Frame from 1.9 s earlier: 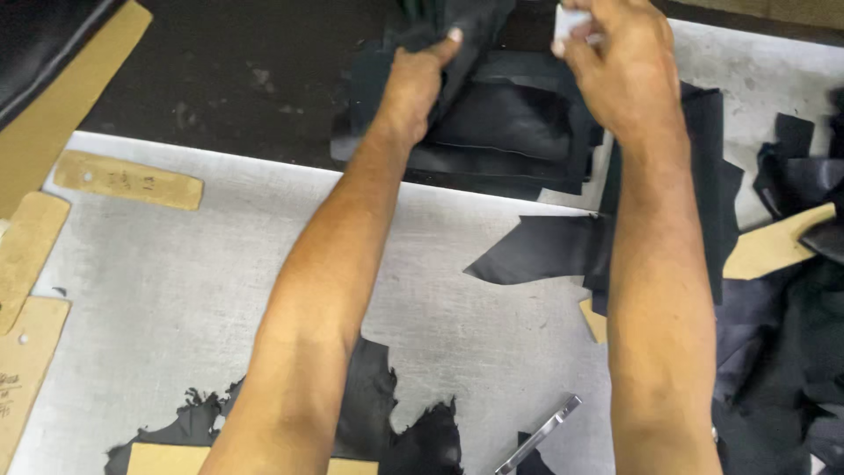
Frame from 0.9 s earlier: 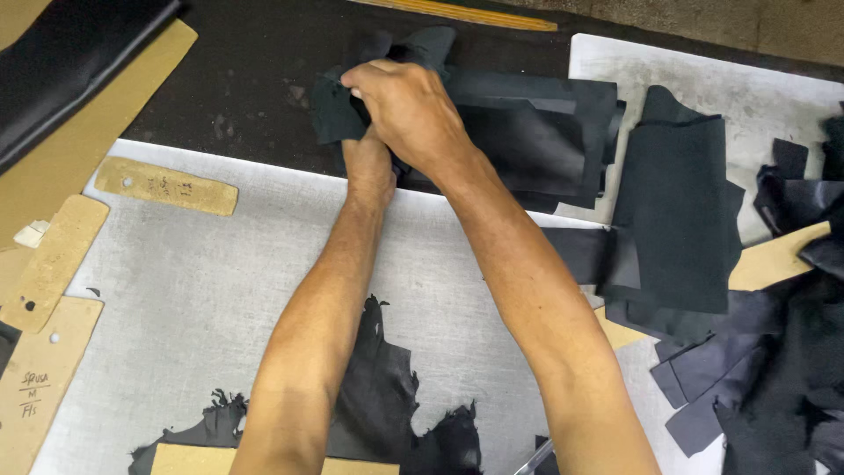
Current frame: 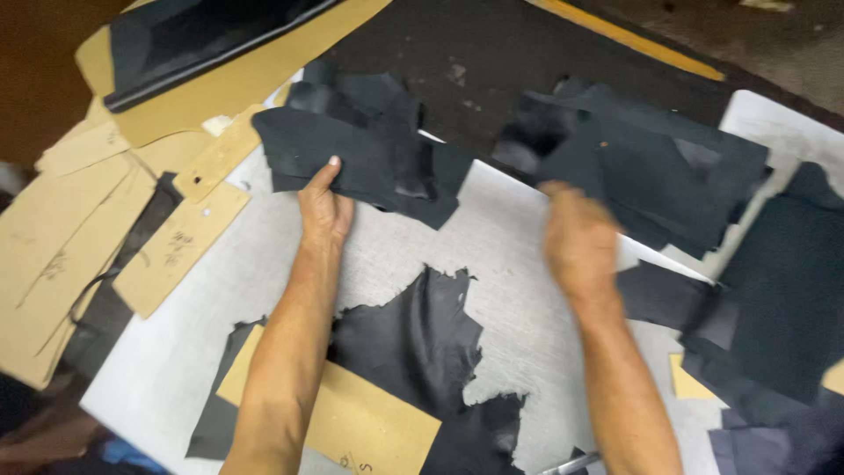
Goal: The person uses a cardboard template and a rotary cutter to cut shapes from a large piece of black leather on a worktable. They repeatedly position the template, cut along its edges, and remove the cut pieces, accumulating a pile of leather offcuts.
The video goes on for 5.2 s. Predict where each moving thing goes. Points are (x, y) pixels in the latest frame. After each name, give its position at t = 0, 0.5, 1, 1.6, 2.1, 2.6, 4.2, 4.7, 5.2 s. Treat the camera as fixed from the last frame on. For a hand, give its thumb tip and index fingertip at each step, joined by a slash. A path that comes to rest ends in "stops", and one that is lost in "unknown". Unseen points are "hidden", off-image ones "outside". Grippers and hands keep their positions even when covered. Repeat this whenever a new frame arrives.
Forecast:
rectangular black leather piece: (561, 148) (555, 173) (602, 176) (517, 172) (558, 138) (600, 104) hidden hidden hidden
rectangular yellow cardboard template: (336, 416) (336, 416) (336, 416) (336, 416) (336, 416) (336, 416) (336, 416) (344, 415) outside
left hand: (333, 158)/(319, 135) (347, 145)/(331, 119) (349, 148)/(333, 123) (348, 150)/(332, 124) (336, 146)/(321, 124) (329, 154)/(311, 128) (277, 275)/(294, 256) (249, 397)/(250, 362) outside
right hand: (565, 206)/(556, 194) (580, 151)/(578, 137) (680, 196)/(701, 181) (478, 227)/(456, 197) unknown

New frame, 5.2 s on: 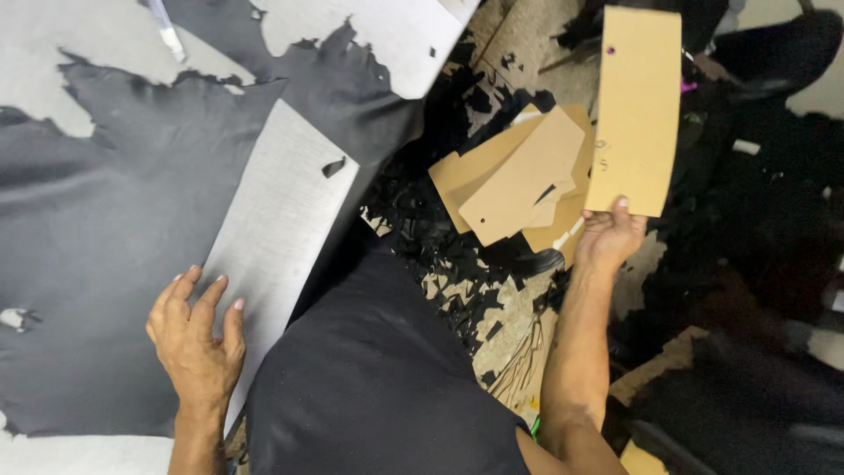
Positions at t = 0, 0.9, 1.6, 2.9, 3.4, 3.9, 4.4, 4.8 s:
left hand: (236, 303)/(219, 282) (189, 290)/(156, 284) outside outside outside outside outside outside
right hand: (620, 201)/(622, 190) (156, 194)/(104, 170) (15, 183)/outside (163, 275)/(101, 224) (149, 119)/(103, 55) (82, 227)/(24, 202) (86, 231)/(27, 202) (197, 243)/(157, 222)

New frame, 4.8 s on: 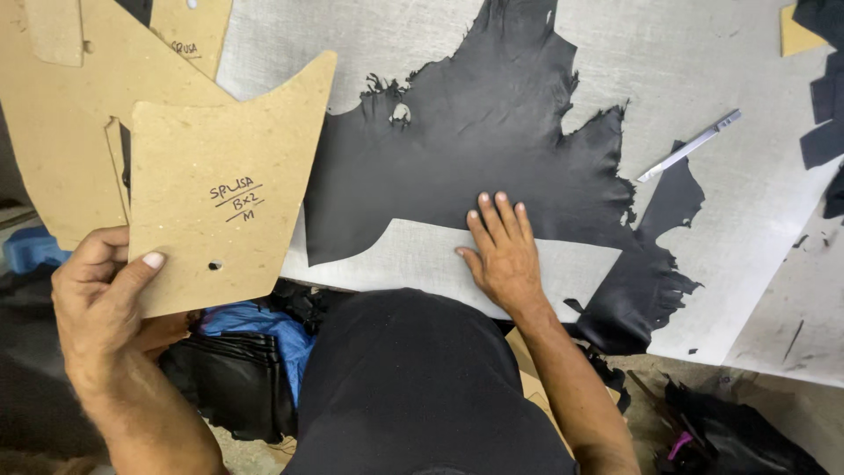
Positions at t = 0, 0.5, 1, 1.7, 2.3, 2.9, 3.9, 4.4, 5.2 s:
large ragged black leather hide: (475, 145) (475, 145) (475, 145) (475, 145) (475, 145) (475, 145) (475, 145) (525, 130) (498, 113)
wide cardboard template with curved edge: (224, 198) (89, 81) hidden hidden hidden hidden hidden hidden hidden
notched cardboard template with hole: (165, 73) (165, 73) (218, 85) (440, 264) (543, 191) (526, 221) (534, 191) (511, 211) (535, 198)
left hand: (151, 255)/(146, 241) (78, 118)/(62, 100) (222, 121)/(146, 96) (417, 241)/(433, 225) (421, 229)/(423, 194) (397, 208)/(399, 177) (560, 247)/(570, 197) (538, 262)/(563, 224) (474, 221)/(493, 195)
right hand: (458, 251)/(470, 216) (504, 272)/(516, 242) (490, 269)/(503, 239) (534, 273)/(537, 241) (620, 224)/(632, 202) (632, 250)/(635, 241) (643, 178)/(666, 163) (639, 157)/(655, 167) (581, 265)/(600, 245)

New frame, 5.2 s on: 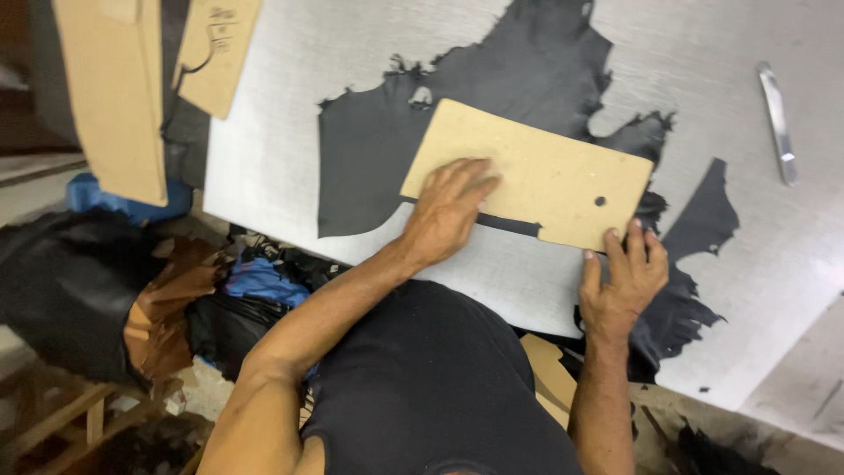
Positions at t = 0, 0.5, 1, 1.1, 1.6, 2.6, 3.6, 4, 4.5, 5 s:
metal cutting knife: (777, 123) (777, 123) (777, 123) (777, 123) (716, 77) (658, 160) (604, 271) (481, 228) (457, 221) (433, 214)
notched cardboard template with hole: (530, 174) (519, 167) (537, 174) (544, 169) (515, 163) stops
left hand: (471, 199)/(490, 172) (407, 196)/(407, 177) (410, 201)/(411, 184) (412, 203)/(413, 182) (506, 192)/(478, 130) (506, 203)/(442, 123) (581, 225)/(608, 160) (516, 156)/(517, 157) (500, 138)/(515, 146) (473, 151)/(531, 142)
right hand: (586, 250)/(606, 228) (591, 242)/(612, 222) (593, 238)/(614, 217) (616, 230)/(635, 211) (712, 108)/(707, 76) (670, 178)/(653, 151) (593, 286)/(603, 277) (479, 244)/(488, 228) (420, 149)/(428, 151) (447, 235)/(440, 217)

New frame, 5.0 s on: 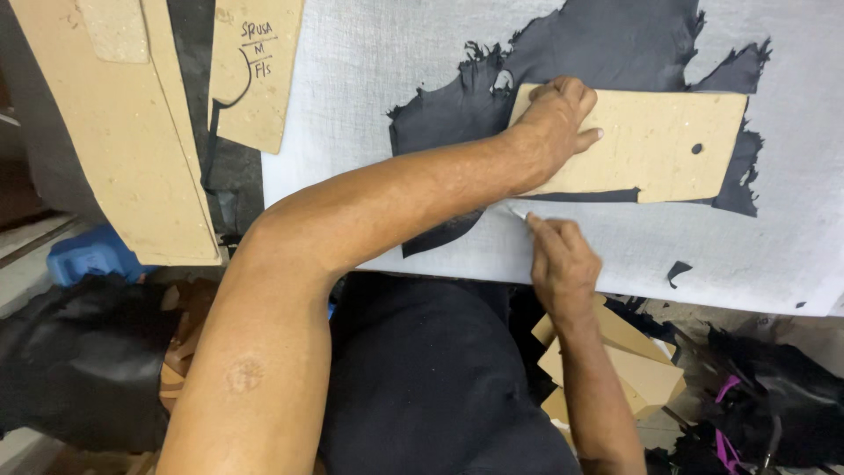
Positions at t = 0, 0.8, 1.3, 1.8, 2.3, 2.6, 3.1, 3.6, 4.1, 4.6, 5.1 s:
large ragged black leather hide: (593, 59) (593, 59) (593, 59) (593, 59) (593, 59) (593, 59) (728, 26) (737, 5) (713, 10) stops
metal cutting knife: (520, 214) (632, 181) (629, 207) (618, 212) (713, 205) (769, 201) (794, 33) (802, 40) outside (824, 92) (839, 112)
notched cardboard template with hole: (626, 145) (626, 145) (626, 145) (626, 145) (626, 145) (672, 188) (782, 204) (813, 16) outside stops
notched black leather panel: hidden hidden hidden hidden hidden hidden (838, 209) outside outside stops
small ragged black leather scrap: (741, 174) (741, 174) (741, 174) (741, 174) (779, 247) hidden hidden hidden hidden hidden hidden
left hand: (535, 137)/(597, 121) (514, 124)/(577, 122) (510, 135)/(575, 128) (581, 179)/(631, 133) (591, 170)/(621, 91) (593, 182)/(599, 122) (671, 167)/(671, 168) outside (745, 151)/(769, 56) outside outside
right hand: (529, 233)/(521, 215) (649, 192)/(629, 176) (625, 232)/(627, 216) (634, 223)/(617, 204) (763, 277)/(749, 269) (741, 200)/(744, 192) (747, 62)/(781, 48) (761, 54)/(768, 59) (815, 87)/(817, 91) (804, 97)/(809, 113) (821, 109)/(817, 127)

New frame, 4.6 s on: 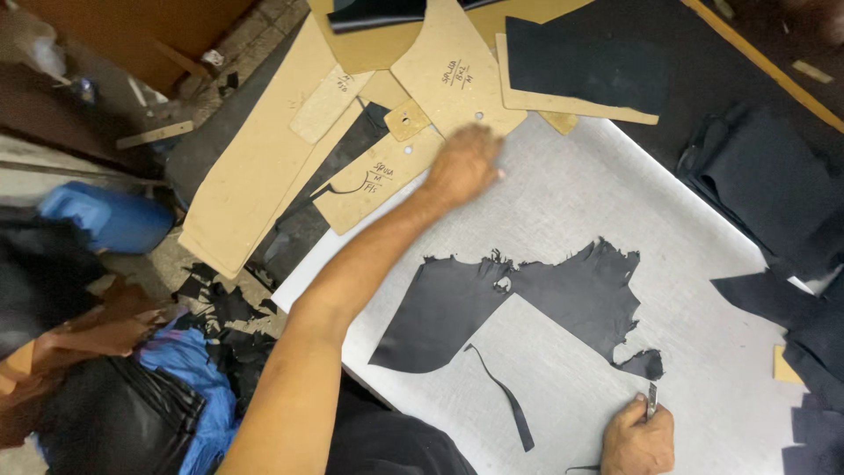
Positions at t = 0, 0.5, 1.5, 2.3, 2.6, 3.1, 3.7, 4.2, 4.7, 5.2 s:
large ragged black leather hide: (554, 293) (554, 293) (554, 293) (554, 293) (554, 293) (554, 293) (554, 293) (554, 293) (554, 293) (640, 330)
metal cutting knife: (651, 401) (666, 425) hidden (629, 405) (681, 414) (685, 409) (661, 394) (642, 382) (638, 330) (611, 341)
wide cardboard template with curved edge: (459, 82) (491, 99) (536, 133) stops
large yellow template with folded black leather: (376, 24) (376, 24) (513, 25) (404, 71) (404, 71) (404, 71) (404, 71) (404, 71) (404, 71) hidden
long tapered cardboard template: (257, 158) (257, 158) (257, 158) (265, 197) (290, 151) (276, 155) (209, 146) (255, 153) (311, 179) hidden
left hand: (502, 179)/(502, 139) (586, 178)/(567, 104) (407, 68)/(399, 63) (288, 202)/(256, 145) (331, 143)/(297, 91) (318, 179)/(293, 117) (261, 150)/(283, 124) (278, 195)/(282, 171) (557, 351)/(579, 307) (594, 358)/(615, 309)
right hand: (640, 399)/(645, 415) (655, 416)/(653, 431) (641, 393)/(647, 401) (627, 414)/(634, 417) (665, 431)/(665, 437) (667, 417)/(668, 422) (675, 402)/(675, 409) (635, 384)/(638, 393) (631, 331)/(644, 342) (628, 347)/(630, 347)

